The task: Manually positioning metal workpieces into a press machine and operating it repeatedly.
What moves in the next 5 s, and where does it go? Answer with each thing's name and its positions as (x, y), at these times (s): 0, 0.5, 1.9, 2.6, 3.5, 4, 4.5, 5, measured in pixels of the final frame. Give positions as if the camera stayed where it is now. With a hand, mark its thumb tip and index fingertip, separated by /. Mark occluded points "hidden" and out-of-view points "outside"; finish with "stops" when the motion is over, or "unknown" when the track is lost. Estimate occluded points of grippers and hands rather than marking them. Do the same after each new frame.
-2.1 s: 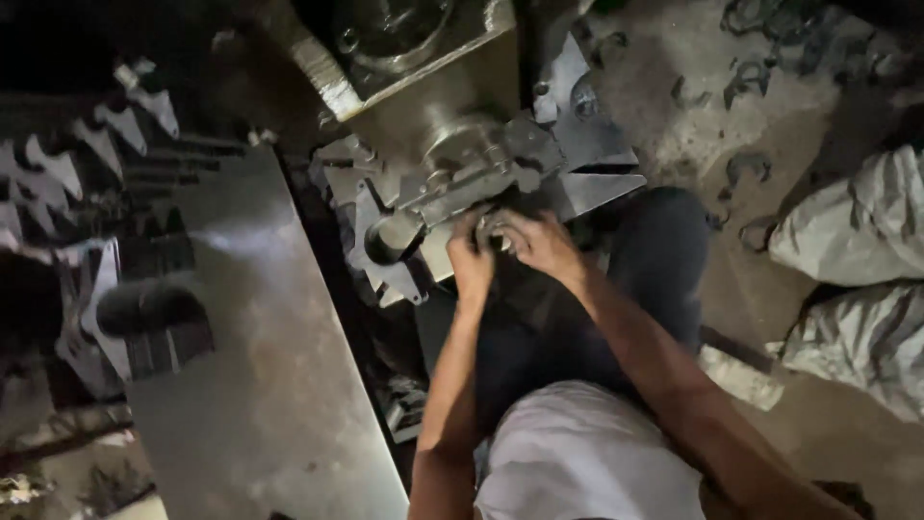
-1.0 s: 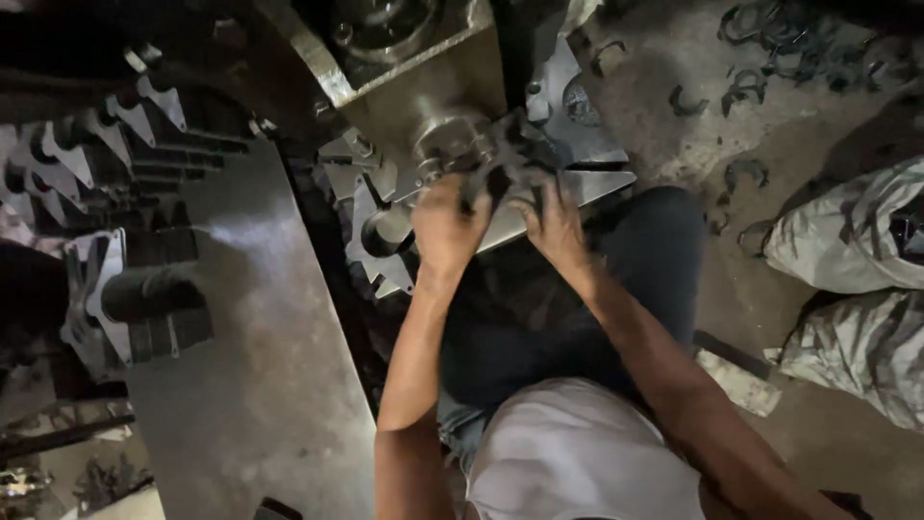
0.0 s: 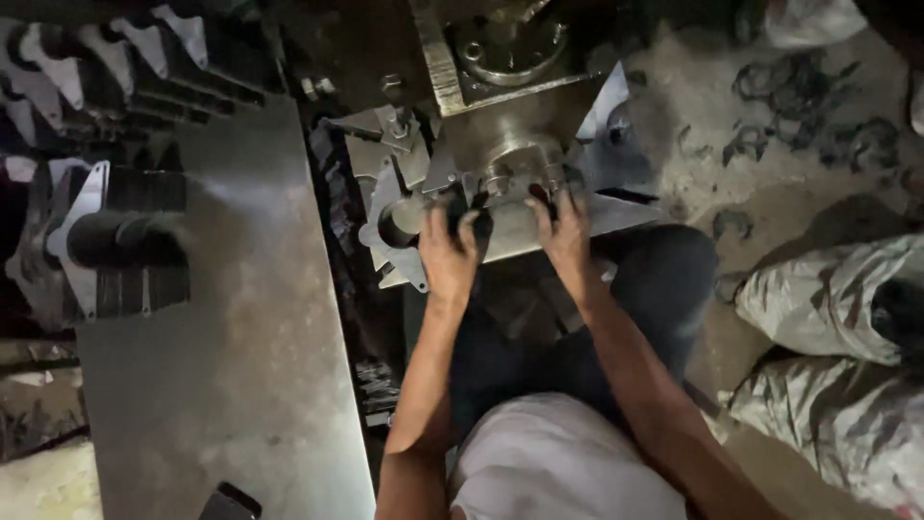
flat notched steel plate: (508, 189) (623, 141) hidden hidden hidden hidden hidden hidden
flat notched steel plate: (381, 231) (374, 207) (473, 203) (489, 219) (501, 213) (528, 216) (545, 195) (510, 184)
left hand: (458, 214)/(443, 198) (351, 212)/(344, 215) (440, 277)/(380, 267) (467, 255)/(459, 218) (495, 231)/(496, 215) (508, 237)/(506, 228) (523, 217)/(541, 190) (487, 226)/(455, 203)
right hand: (538, 197)/(553, 178) (652, 152)/(672, 143) (535, 185)/(509, 187) (536, 196)/(499, 218) (529, 241)/(514, 227) (526, 233)/(531, 195) (548, 212)/(573, 179) (546, 218)/(546, 192)

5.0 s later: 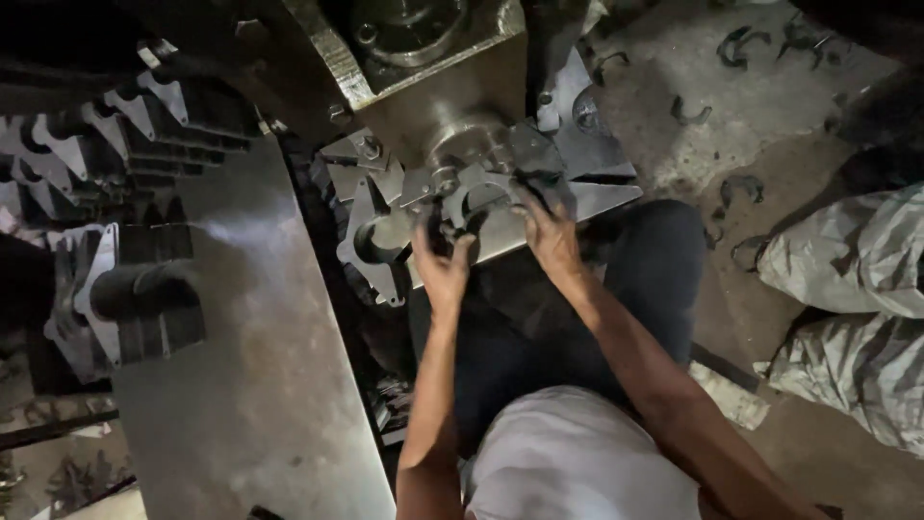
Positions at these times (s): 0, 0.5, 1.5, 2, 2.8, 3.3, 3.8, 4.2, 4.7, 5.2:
flat notched steel plate: (360, 246) (360, 246) (457, 245) (464, 225) (491, 218) (477, 206) (506, 220) (528, 198) (485, 198) (499, 203)
left hand: (465, 228)/(432, 212) (451, 225)/(446, 218) (436, 237)/(433, 249) (447, 233)/(456, 244) (478, 237)/(463, 209) (464, 225)/(458, 213) (496, 240)/(494, 233) (515, 215)/(525, 186) (467, 240)/(436, 223) (458, 229)/(454, 225)
right hand: (525, 210)/(519, 185) (532, 201)/(530, 191) (556, 225)/(550, 205) (494, 232)/(492, 244) (515, 213)/(507, 225) (509, 246)/(497, 247) (515, 229)/(510, 214) (538, 204)/(547, 181) (530, 216)/(523, 190) (538, 205)/(531, 193)

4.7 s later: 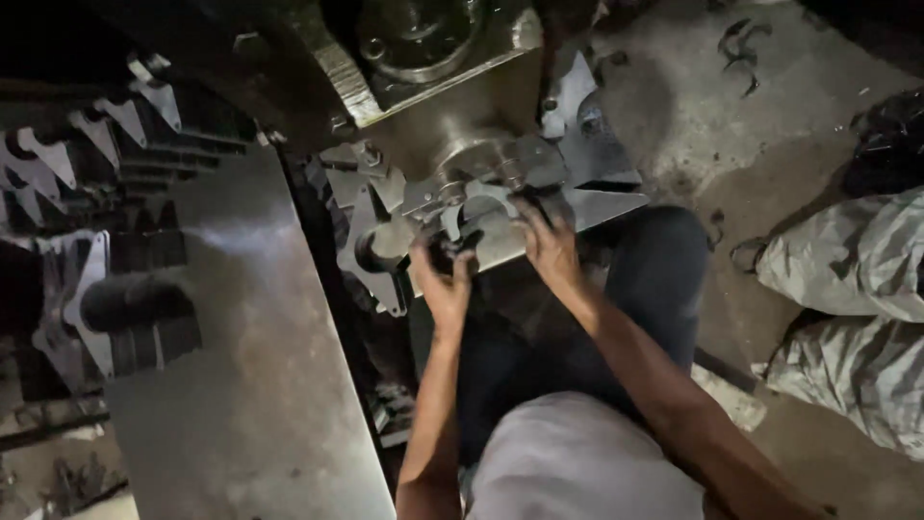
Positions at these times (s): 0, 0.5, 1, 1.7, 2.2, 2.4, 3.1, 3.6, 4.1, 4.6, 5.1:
flat notched steel plate: (479, 199) (493, 204) (528, 177) hidden hidden hidden hidden hidden hidden hidden hidden
flat notched steel plate: (360, 253) (360, 253) (357, 231) (471, 236) (460, 224) (457, 223) (476, 235) (492, 222) (519, 203) (477, 188) (490, 207)
left hand: (462, 242)/(431, 226) (452, 231)/(449, 227) (346, 254)/(327, 247) (453, 240)/(454, 249) (455, 241)/(459, 249) (458, 251)/(456, 253) (442, 221)/(441, 215) (486, 239)/(486, 234) (504, 248)/(509, 228) (469, 223)/(442, 206) (452, 234)/(453, 230)
right hand: (525, 217)/(518, 191) (533, 205)/(526, 194) (513, 192)/(526, 179) (496, 262)/(490, 264) (486, 231)/(485, 248) (487, 224)/(484, 240) (522, 225)/(507, 223) (519, 230)/(509, 212) (528, 214)/(543, 184) (521, 220)/(522, 193) (529, 208)/(526, 195)

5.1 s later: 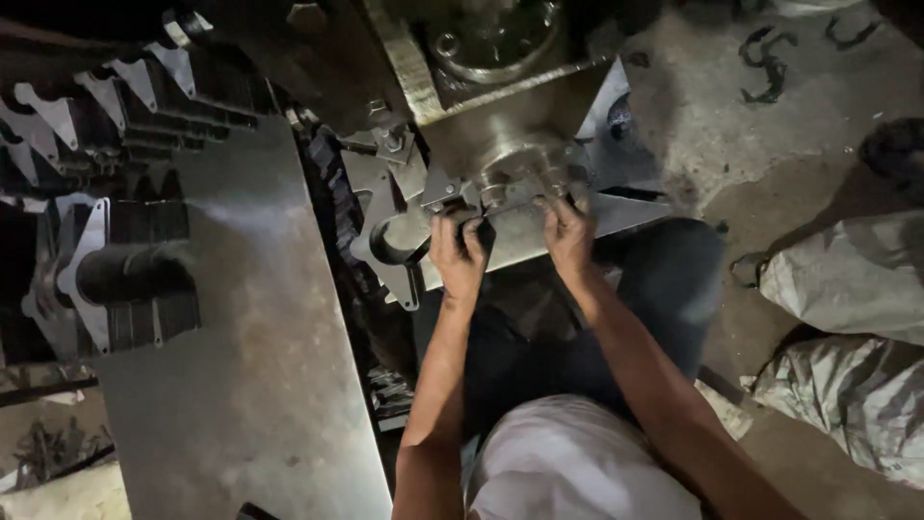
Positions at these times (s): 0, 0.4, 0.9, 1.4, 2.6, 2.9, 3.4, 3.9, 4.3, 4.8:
flat notched steel plate: (508, 198) (501, 197) (640, 113) hidden hidden hidden hidden hidden hidden hidden
flat notched steel plate: (372, 241) (372, 241) (364, 228) (471, 222) (475, 204) (485, 192) (498, 213) (520, 202) (525, 175) (508, 189)
left hand: (469, 221)/(471, 217) (451, 228)/(429, 208) (347, 240)/(329, 239) (465, 224)/(469, 237) (463, 210)/(458, 202) (476, 217)/(479, 217) (495, 229)/(493, 223) (511, 235)/(508, 224) (504, 197)/(504, 175) (469, 222)/(461, 211)
right hand: (546, 203)/(544, 189) (535, 202)/(551, 182) (633, 158)/(639, 160) (504, 243)/(498, 254) (540, 201)/(535, 206) (524, 240)/(513, 234) (526, 230)/(512, 214) (523, 207)/(549, 162) (528, 214)/(543, 181) (547, 204)/(542, 192)

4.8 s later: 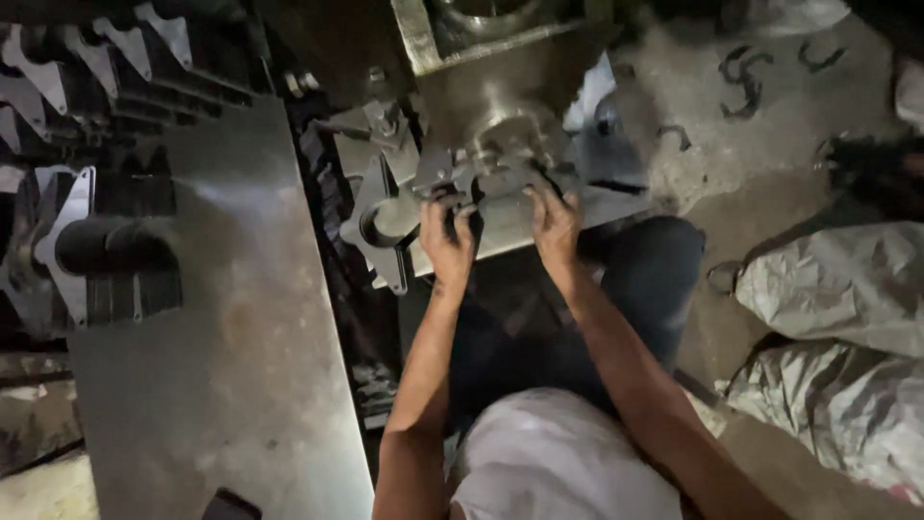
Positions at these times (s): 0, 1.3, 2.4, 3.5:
flat notched steel plate: (362, 227) (362, 227) (464, 224) (484, 204)
left hand: (461, 212)/(454, 200) (323, 232)/(320, 238) (450, 220)/(451, 234) (459, 207)/(453, 194)
right hand: (537, 199)/(533, 186) (553, 199)/(570, 201) (493, 243)/(481, 249) (531, 213)/(517, 204)

